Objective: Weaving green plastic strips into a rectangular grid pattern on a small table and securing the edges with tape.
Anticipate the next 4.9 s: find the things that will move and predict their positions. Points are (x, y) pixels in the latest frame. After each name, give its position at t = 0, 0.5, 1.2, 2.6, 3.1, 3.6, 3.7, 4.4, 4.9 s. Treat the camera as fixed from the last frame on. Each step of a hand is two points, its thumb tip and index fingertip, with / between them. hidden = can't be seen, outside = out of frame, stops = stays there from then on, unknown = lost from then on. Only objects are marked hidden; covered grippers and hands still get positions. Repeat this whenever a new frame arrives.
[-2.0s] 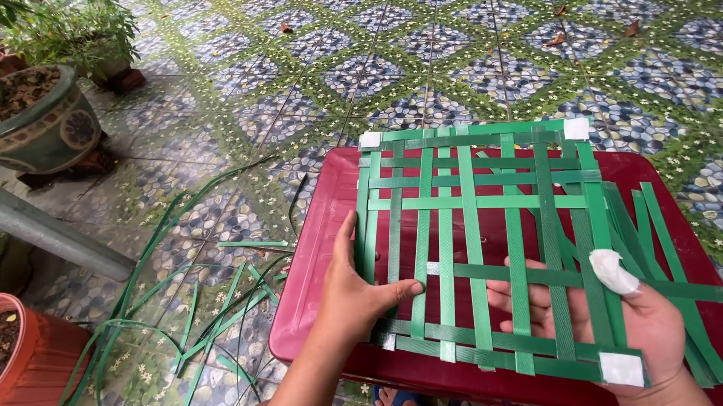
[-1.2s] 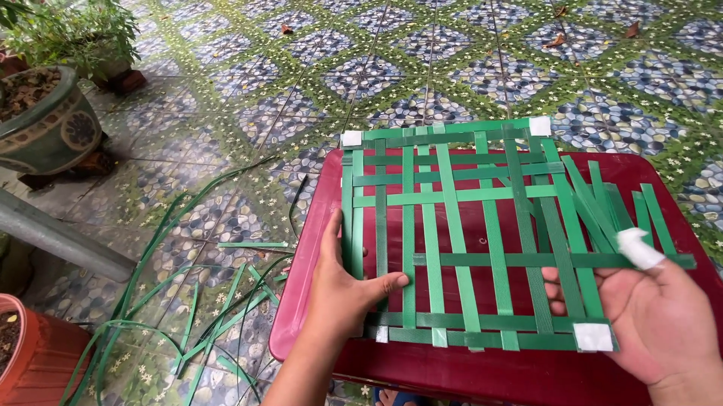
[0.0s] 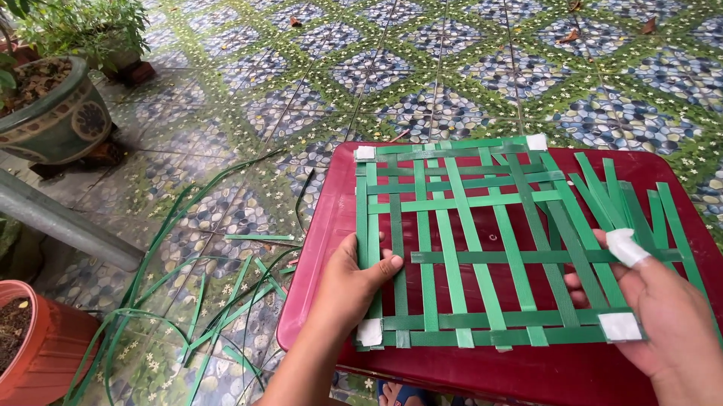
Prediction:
woven green strip grid: (474, 237) (470, 237) (470, 236) (461, 249) (465, 248) (462, 255) (463, 251) stops
dark green plastic strip: (547, 257) (529, 261) (531, 259) (524, 271) (513, 269) (499, 272) stops
left hand: (399, 259)/(385, 241) (396, 260)/(384, 237) (402, 269)/(384, 236) (402, 278)/(378, 255) (372, 233)/(391, 251) (369, 262)/(392, 245) (369, 265)/(391, 240) (370, 265)/(390, 241) (389, 273)/(391, 240)
right hand: (617, 240)/(592, 229) (604, 261)/(590, 260) (607, 253)/(595, 254) (594, 259)/(602, 255) (603, 268)/(603, 250) (601, 275)/(614, 263) (601, 281)/(611, 265) (605, 276)/(617, 261) (606, 274)/(621, 260)

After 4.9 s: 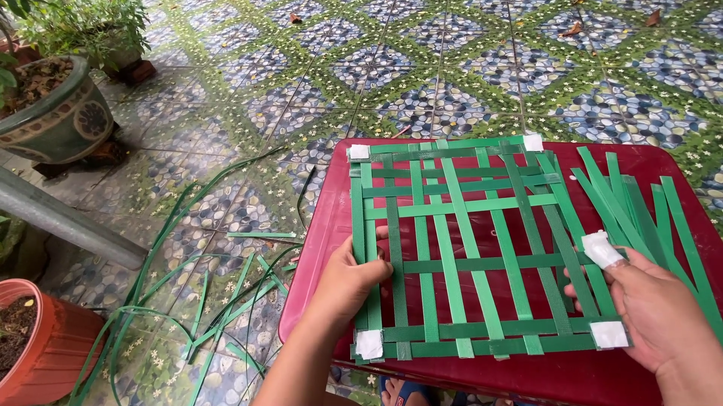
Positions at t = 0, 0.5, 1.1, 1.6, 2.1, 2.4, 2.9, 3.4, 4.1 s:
woven green strip grid: (467, 241) (466, 245) (468, 246) (456, 251) (448, 255) stops
dark green plastic strip: (495, 263) (491, 264) (485, 265) (463, 265) (452, 270) (448, 273) stops
left hand: (389, 267)/(391, 235) (371, 256)/(391, 232) (372, 262)/(389, 238) (376, 250)/(370, 224) (392, 361)/(390, 256) (392, 353)/(394, 268) (399, 356)/(399, 259) (404, 359)/(398, 260) (411, 360)/(390, 266)
right hand: (608, 267)/(623, 253) (602, 265)/(614, 251) (590, 263)/(589, 246) (573, 269)/(563, 252) (515, 343)/(506, 265) (523, 349)/(505, 274) (522, 352)/(504, 279) stops

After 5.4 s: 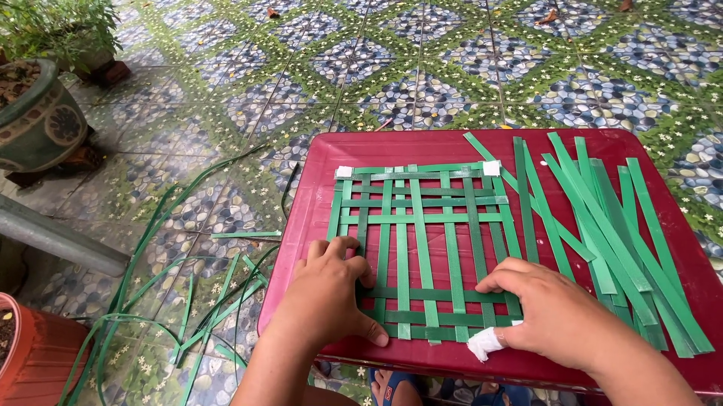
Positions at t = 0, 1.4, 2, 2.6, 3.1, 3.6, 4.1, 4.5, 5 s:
woven green strip grid: (423, 248) (410, 254) (409, 252) (405, 250) (384, 251) stops
dark green plastic strip: (427, 294) (416, 301) (416, 301) (410, 302) (377, 298) (336, 284) (337, 285) (373, 292) (374, 297)
dark green plastic strip: (525, 200) (531, 197) (524, 209) (521, 212) (591, 158) (601, 171) (599, 218) (595, 215) (587, 216)
left hand: (386, 352)/(368, 288) (323, 245)/(315, 226) (334, 235)/(317, 213) (503, 380)/(509, 322) (467, 372)/(466, 320) (432, 295)/(423, 271) (430, 292)/(431, 274) (480, 323)/(478, 336) (437, 324)/(475, 379)
right hand: (497, 337)/(479, 296) (553, 254)/(545, 256) (547, 264)/(567, 252) (555, 260)/(564, 278) (720, 211)/(713, 205) outside/(712, 196) outside/(712, 209) outside/(721, 212) (722, 194)/(689, 208)

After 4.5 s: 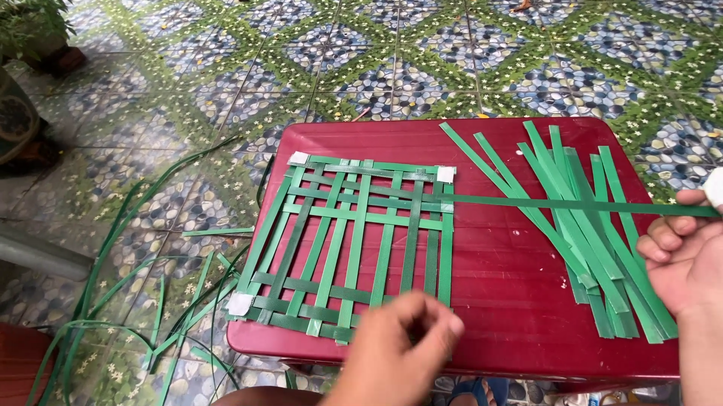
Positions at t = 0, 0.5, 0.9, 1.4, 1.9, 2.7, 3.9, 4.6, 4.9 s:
woven green strip grid: (356, 247) (359, 249) (359, 265) (352, 205) (347, 203) (342, 204) (350, 207) stops
dark green plastic strip: (348, 293) (351, 296) (343, 308) (350, 244) (341, 243) (335, 244) (343, 244) (344, 246) (349, 245)
dark green plastic strip: (571, 204) (560, 205) (564, 199) (560, 206) (548, 214) (548, 214) (572, 229) stops
left hand: (459, 322)/(457, 335) (416, 322)/(455, 376) (409, 334)/(432, 345) (409, 264)/(415, 257) (426, 272)/(432, 278) (416, 268)/(421, 278) (429, 278)/(431, 279) (436, 282)/(441, 296) (438, 280)/(441, 295)
right hand: (707, 198)/(689, 199) (691, 181)/(660, 196) (695, 194)/(666, 205) (687, 196)/(666, 201) (679, 206)/(651, 207) (675, 207)/(652, 206) (709, 232)/(712, 250) unknown

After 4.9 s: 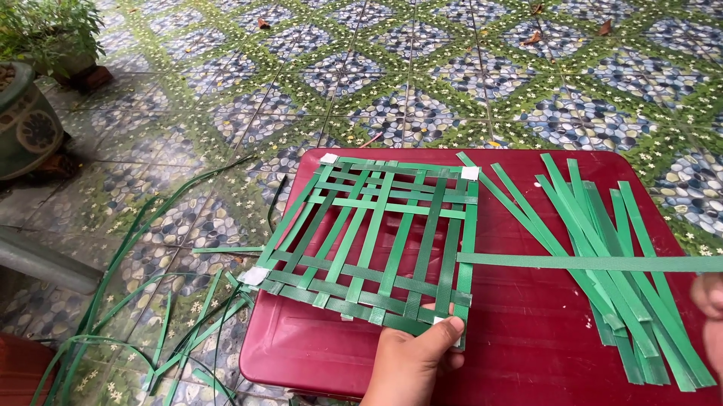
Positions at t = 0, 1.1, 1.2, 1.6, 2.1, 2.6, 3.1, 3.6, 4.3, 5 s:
woven green strip grid: (375, 235) (375, 236) (375, 236) (375, 236) (375, 236) (376, 236) (376, 236) (372, 233) (373, 231) (366, 216)
dark green plastic strip: (594, 263) (545, 261) (545, 261) (546, 261) (546, 262) (550, 261) (560, 261) (601, 246) (592, 254) (561, 252)
left hand: (461, 316)/(464, 332) (456, 312)/(461, 320) (457, 313)/(460, 321) (457, 313)/(462, 322) (457, 314)/(463, 321) (457, 312)/(463, 318) (457, 312)/(463, 318) (455, 307)/(455, 309) (451, 304)/(452, 302) (443, 288)/(454, 283)
right hand: (712, 281)/(722, 312) (694, 237)/(653, 261) (693, 240)/(653, 261) (690, 243)/(652, 259) (690, 239)/(654, 260) (710, 236)/(662, 261) (711, 242)/(675, 260) outside (707, 257)/(707, 263) (664, 290)/(653, 281)

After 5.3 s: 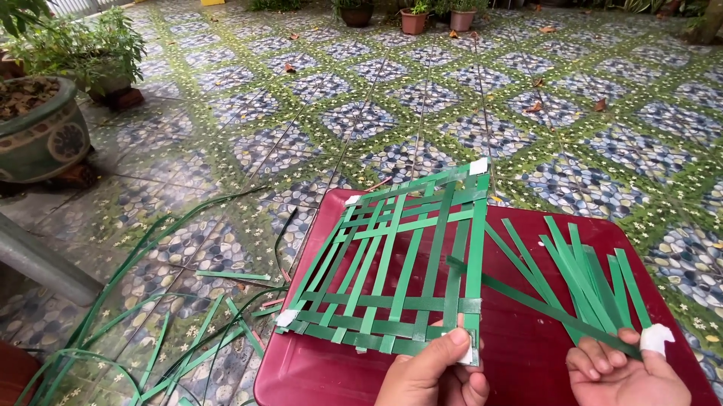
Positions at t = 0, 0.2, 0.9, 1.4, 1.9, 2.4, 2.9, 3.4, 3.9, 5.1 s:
woven green strip grid: (393, 258) (402, 269) (425, 300) (424, 303) (436, 305) (439, 308) (435, 309) (435, 308) (427, 308) (438, 310)
dark green plastic strip: (386, 301) (394, 312) (414, 340) (415, 345) (423, 343) (425, 345) (421, 344) (421, 344) (415, 343) (431, 345)
dark green plastic strip: (542, 307) (539, 318) (532, 333) (535, 329) (543, 321) (569, 323) (585, 326) (613, 326) (575, 345) (563, 348)
left hand: (464, 331)/(474, 332) (479, 347)/(482, 348) outside/(515, 399) outside/(516, 397) (478, 370)/(467, 339) (479, 368)/(469, 344) (478, 368)/(467, 344) (478, 366)/(468, 342) (463, 351)/(464, 335) (448, 360)/(440, 333)
right hand: (647, 336)/(629, 339) (658, 327)/(629, 332) (495, 340)/(488, 348) (505, 337)/(505, 346) (506, 350)/(492, 343) (524, 334)/(538, 348) (552, 333)/(546, 328) (552, 329)/(549, 327) (529, 324)/(506, 316) (532, 329)/(507, 323)

